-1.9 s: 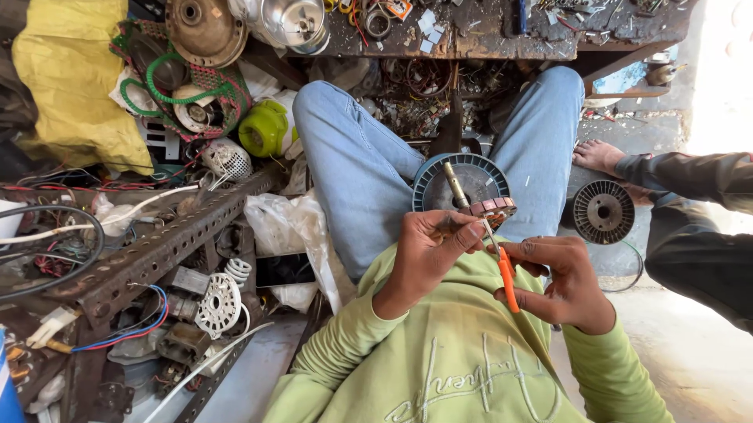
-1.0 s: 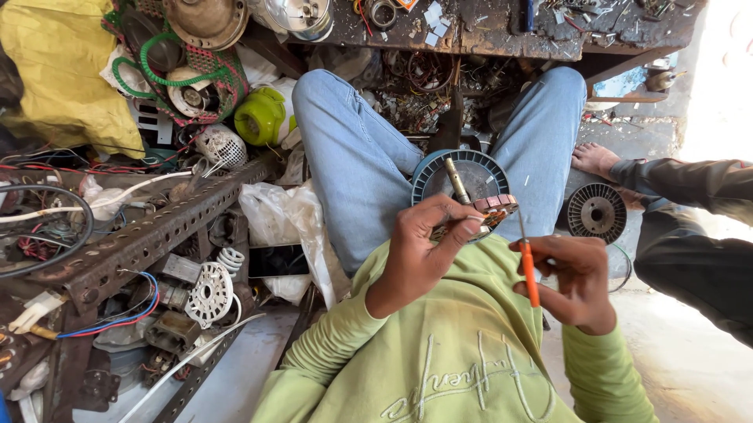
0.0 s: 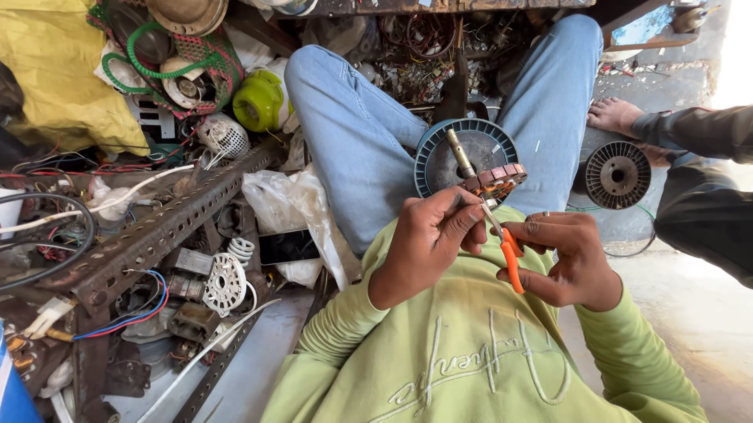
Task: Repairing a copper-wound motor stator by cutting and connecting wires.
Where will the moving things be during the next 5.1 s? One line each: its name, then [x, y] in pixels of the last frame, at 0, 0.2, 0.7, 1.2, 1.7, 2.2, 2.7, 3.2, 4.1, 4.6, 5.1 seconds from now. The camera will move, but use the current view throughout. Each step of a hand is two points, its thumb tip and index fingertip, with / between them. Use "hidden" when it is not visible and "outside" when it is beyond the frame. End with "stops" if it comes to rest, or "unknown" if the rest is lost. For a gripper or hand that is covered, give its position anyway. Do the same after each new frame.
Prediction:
orange-handled scissors: [507, 243] [509, 245] [510, 246] [511, 245] [520, 156] [506, 155] stops
small white insulation paper piece: [491, 203] [488, 203] [484, 201] [483, 201] [453, 202] [459, 199] [488, 196] [503, 222] [494, 222] [494, 228] hidden
left hand: [478, 205]/[484, 214] [479, 206]/[483, 219] [481, 208]/[485, 219] [479, 208]/[481, 221] [451, 203]/[449, 208] [451, 198]/[454, 197] [484, 207]/[478, 201] [495, 225]/[492, 217] [491, 228]/[486, 220] [489, 219]/[484, 224] [488, 220]/[481, 221]
right hand: [508, 274]/[504, 230] [512, 278]/[506, 231] [513, 279]/[503, 232] [511, 272]/[507, 234] [528, 172]/[526, 151] [522, 173]/[512, 152] [530, 212]/[520, 204] [513, 224]/[507, 218] [507, 230]/[499, 221] [506, 228]/[501, 221] [493, 219]/[494, 213]

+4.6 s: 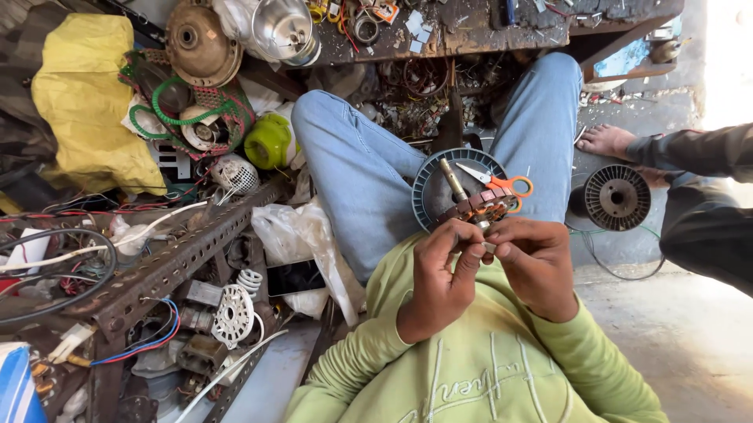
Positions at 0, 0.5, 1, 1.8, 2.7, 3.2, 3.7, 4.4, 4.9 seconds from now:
left hand: [483, 239]/[479, 245] [481, 240]/[476, 242] [431, 224]/[419, 207] [488, 235]/[466, 198] [473, 223]/[470, 211] [482, 217]/[472, 209] [481, 218]/[472, 211] [476, 213]/[464, 209] [465, 208]/[451, 207]
right hand: [502, 248]/[496, 241] [489, 240]/[490, 234] [515, 225]/[519, 213] [509, 221]/[511, 218] [500, 218]/[496, 212] [496, 212]/[490, 207] [492, 208]/[487, 203] [496, 214]/[478, 202] [494, 218]/[470, 202]

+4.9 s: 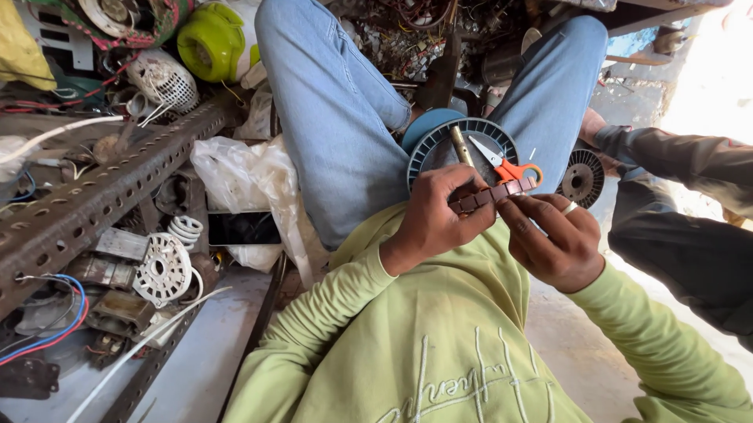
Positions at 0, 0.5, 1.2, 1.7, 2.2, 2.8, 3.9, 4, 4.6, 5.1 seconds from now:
copper-wound stator with shaft: [489, 196] [479, 199] [476, 202] [477, 198] [496, 200] [527, 222] [476, 222] [477, 223] [481, 220] [484, 221]
blue-handled screwdriver: hidden hidden hidden hidden hidden hidden hidden outside [621, 80] [663, 264]
small white insulation paper piece: hidden hidden hidden [494, 206] [534, 211] hidden hidden hidden hidden hidden
left hand: [494, 201]/[477, 196] [483, 205]/[463, 200] [477, 209]/[460, 201] [478, 213]/[471, 197] [500, 212]/[489, 194] [505, 203]/[538, 153] [482, 233]/[461, 218] [481, 232]/[461, 218] [488, 234]/[463, 215] [496, 231]/[473, 213]
right hand: [521, 216]/[504, 196] [510, 220]/[494, 200] [507, 211]/[493, 202] [510, 204]/[508, 203] [540, 211]/[546, 207] [552, 229]/[555, 234] [581, 30]/[591, 46] outside [709, 154]/[699, 144] [625, 249]/[637, 239]

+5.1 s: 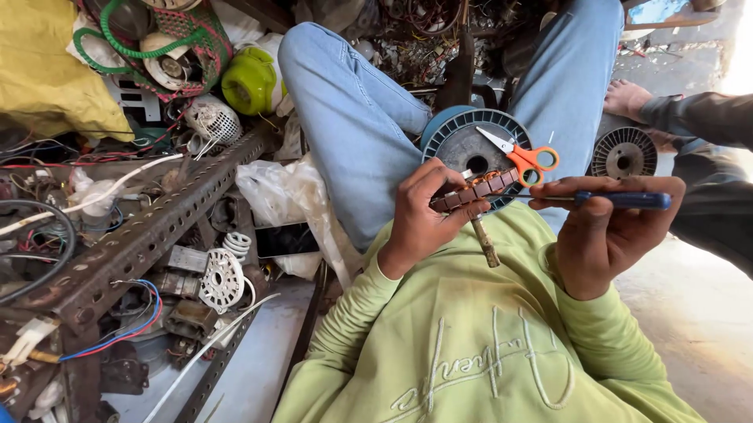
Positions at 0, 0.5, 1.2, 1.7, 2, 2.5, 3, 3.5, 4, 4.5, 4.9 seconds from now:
copper-wound stator with shaft: [473, 193] [474, 186] [470, 188] [464, 181] [467, 185] [473, 193] [465, 176] [461, 162] [456, 176] [462, 185] [455, 175]
blue-handled screwdriver: [621, 200] [545, 283] [546, 223] [581, 179] outside outside outside stops
left hand: [487, 201]/[462, 186] [486, 195]/[460, 183] [480, 200]/[460, 184] [468, 181]/[442, 178] unknown
right hand: [605, 198]/[622, 189] [516, 258]/[550, 248] [526, 212]/[549, 203] [565, 162]/[568, 155] outside outside [548, 154]/[544, 141] [497, 187]/[497, 169] [513, 193]/[515, 190] [512, 196]/[516, 188] [513, 183]/[520, 175]

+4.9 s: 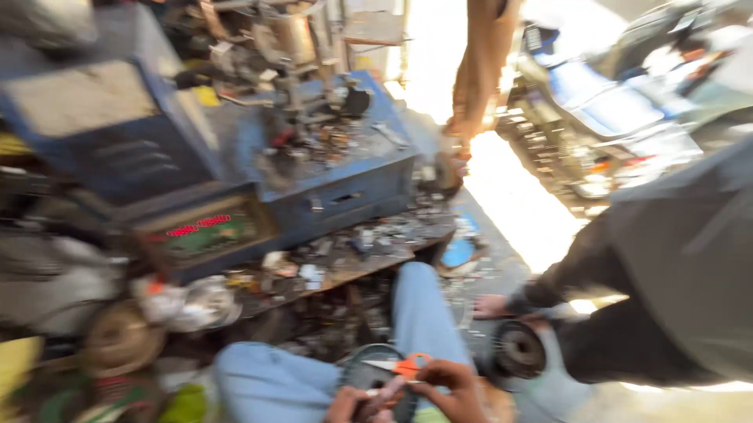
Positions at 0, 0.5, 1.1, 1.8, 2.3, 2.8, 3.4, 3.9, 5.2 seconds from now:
copper-wound stator with shaft: [382, 401] [375, 387] [385, 399] [389, 382] [388, 394] stops
right hand: [422, 386]/[423, 378] [407, 381]/[405, 369] [418, 393]/[419, 387] [417, 379]/[415, 372] [416, 392]/[415, 389] [417, 396]/[409, 398] [416, 393]/[412, 391] [412, 396]/[408, 394] [413, 403]/[395, 391]

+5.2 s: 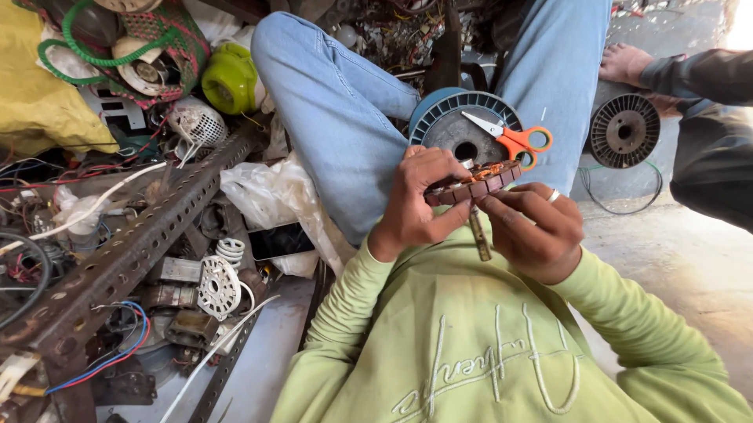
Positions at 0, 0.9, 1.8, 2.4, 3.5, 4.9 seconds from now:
orange-handled scissors: [507, 136] [507, 136] [507, 136] [507, 136] [507, 136] [528, 138]
left hand: [471, 202]/[462, 185] [479, 197]/[454, 169] [470, 189]/[461, 168] [454, 218]/[455, 188] [411, 7]/outside [395, 179]/[391, 172]
right hand: [495, 209]/[482, 194] [485, 188]/[515, 177] [493, 190]/[498, 184] [495, 224]/[506, 202] [506, 178]/[509, 144] [536, 167]/[542, 131]

